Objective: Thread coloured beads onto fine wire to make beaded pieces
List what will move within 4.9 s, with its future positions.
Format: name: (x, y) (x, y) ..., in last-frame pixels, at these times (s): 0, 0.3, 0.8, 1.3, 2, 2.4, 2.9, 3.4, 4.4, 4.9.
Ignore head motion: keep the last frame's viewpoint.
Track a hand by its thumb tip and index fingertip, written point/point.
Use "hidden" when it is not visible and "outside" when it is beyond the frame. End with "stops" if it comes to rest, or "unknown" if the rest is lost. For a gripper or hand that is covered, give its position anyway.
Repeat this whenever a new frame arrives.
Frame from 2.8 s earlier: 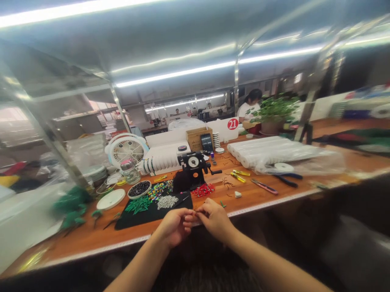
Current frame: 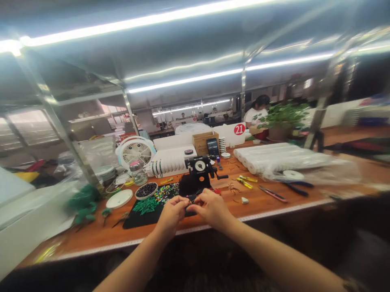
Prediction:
thin dark beaded cord: (191, 203) (190, 204) (190, 198) (190, 209) (193, 208) (196, 206) (199, 209) (200, 209) (200, 208) (191, 201)
left hand: (189, 201)/(189, 204) (192, 205)/(192, 208) (190, 203)/(191, 206) (190, 205)/(190, 206) (192, 205)/(191, 208) (195, 209)/(196, 212) (199, 213)/(196, 213) (200, 212)/(197, 214) (198, 212)/(194, 216) (191, 207)/(195, 212)
right hand: (191, 204)/(194, 204) (194, 205)/(189, 208) (193, 191)/(190, 194) (191, 213)/(192, 217) (196, 211)/(200, 205) (201, 207)/(199, 207) (205, 206)/(205, 211) (206, 205)/(206, 210) (207, 206)/(206, 211) (195, 199)/(192, 203)

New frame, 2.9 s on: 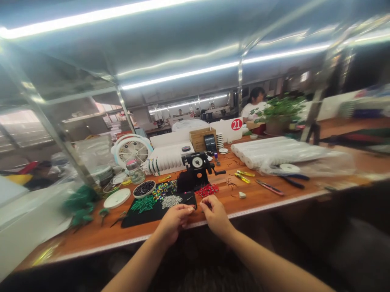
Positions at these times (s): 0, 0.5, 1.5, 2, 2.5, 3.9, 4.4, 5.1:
thin dark beaded cord: (197, 206) (198, 206) (197, 205) (188, 198) (190, 194) (187, 200) (187, 200) (186, 206)
left hand: (196, 210)/(194, 210) (197, 209)/(194, 211) (195, 209)/(192, 213) (188, 204)/(192, 209) (188, 201)/(192, 204) (189, 204)/(191, 207) (187, 201)/(186, 204) (185, 204)/(184, 207)
right hand: (203, 203)/(203, 207) (203, 202)/(203, 206) (205, 202)/(204, 207) (192, 196)/(189, 200) (193, 188)/(190, 188) (192, 205)/(186, 210) (188, 198)/(192, 200) (190, 210)/(187, 213)

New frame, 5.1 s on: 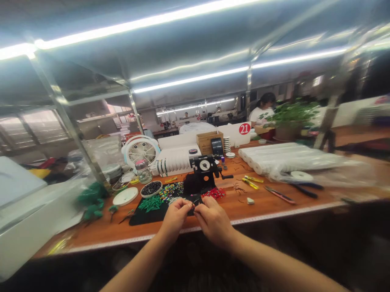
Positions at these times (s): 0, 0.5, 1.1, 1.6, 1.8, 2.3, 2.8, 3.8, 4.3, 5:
thin dark beaded cord: (193, 207) (193, 200) (192, 202) (192, 197) (192, 205) (192, 199) (192, 207) (191, 203) (195, 201) (201, 206)
left hand: (193, 205)/(191, 208) (193, 205)/(195, 208) (194, 205)/(194, 208) (192, 204)/(193, 207) (189, 201)/(190, 207) (188, 208)/(194, 206) (190, 203)/(189, 208) (189, 204)/(190, 209) (192, 205)/(198, 207) (201, 203)/(204, 205)
right hand: (198, 211)/(194, 214) (194, 192)/(193, 194) (198, 210)/(189, 207) (194, 191)/(193, 194) (191, 207)/(193, 212) (192, 194)/(190, 198) (190, 212)/(191, 216) (192, 200)/(195, 204) (200, 202)/(195, 207) (200, 195)/(204, 201)

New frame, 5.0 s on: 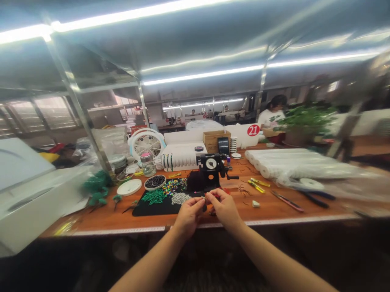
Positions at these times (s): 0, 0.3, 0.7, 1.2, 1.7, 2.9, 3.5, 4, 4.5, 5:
thin dark beaded cord: (205, 203) (211, 207) (213, 210) (212, 206) (210, 205) stops
left hand: (207, 200)/(209, 202) (212, 206)/(212, 210) (214, 211)/(215, 213) (209, 206)/(208, 207) (209, 204)/(208, 206) (207, 201)/(207, 203) stops
right hand: (206, 192)/(208, 198) (209, 198)/(212, 199) (215, 207)/(214, 211) (218, 190)/(219, 196) (209, 199)/(212, 203) (212, 205)/(214, 207) stops

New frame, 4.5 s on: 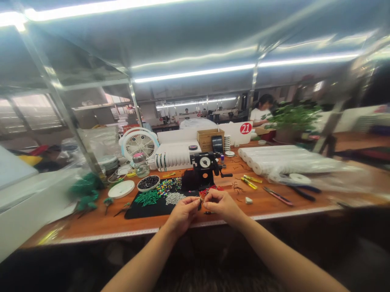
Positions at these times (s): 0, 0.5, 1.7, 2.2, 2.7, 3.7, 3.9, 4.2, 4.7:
thin dark beaded cord: (202, 203) (203, 203) (206, 207) (207, 208) (206, 203) (196, 205) (196, 210) stops
left hand: (201, 201)/(201, 202) (201, 201)/(202, 202) (206, 204)/(205, 208) (210, 209)/(207, 213) (206, 206)/(204, 210) (201, 213)/(195, 218) stops
right hand: (206, 205)/(208, 206) (205, 205)/(207, 207) (210, 208)/(211, 211) (210, 213)/(208, 208) (206, 193)/(206, 195) (195, 205)/(200, 209) (195, 208)/(201, 211) (196, 211)/(203, 212) (198, 214)/(205, 214)

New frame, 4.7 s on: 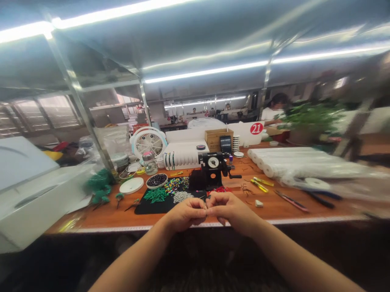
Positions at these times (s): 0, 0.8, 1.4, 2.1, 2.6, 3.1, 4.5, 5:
thin dark beaded cord: (207, 208) (204, 224) (204, 217) (205, 227) (205, 228) (206, 233) stops
left hand: (207, 213)/(202, 213) (208, 238)/(205, 241) (205, 217)/(206, 221) (201, 226)/(204, 239) (201, 229)/(204, 241) (207, 227)/(202, 244) (211, 226)/(203, 242) (211, 225)/(201, 239)
right hand: (206, 213)/(213, 213) (207, 221)/(207, 222) (205, 219)/(205, 229) (210, 228)/(205, 233) (211, 230)/(207, 237) (212, 238)/(207, 241) (214, 237)/(212, 245) (215, 238)/(210, 241)

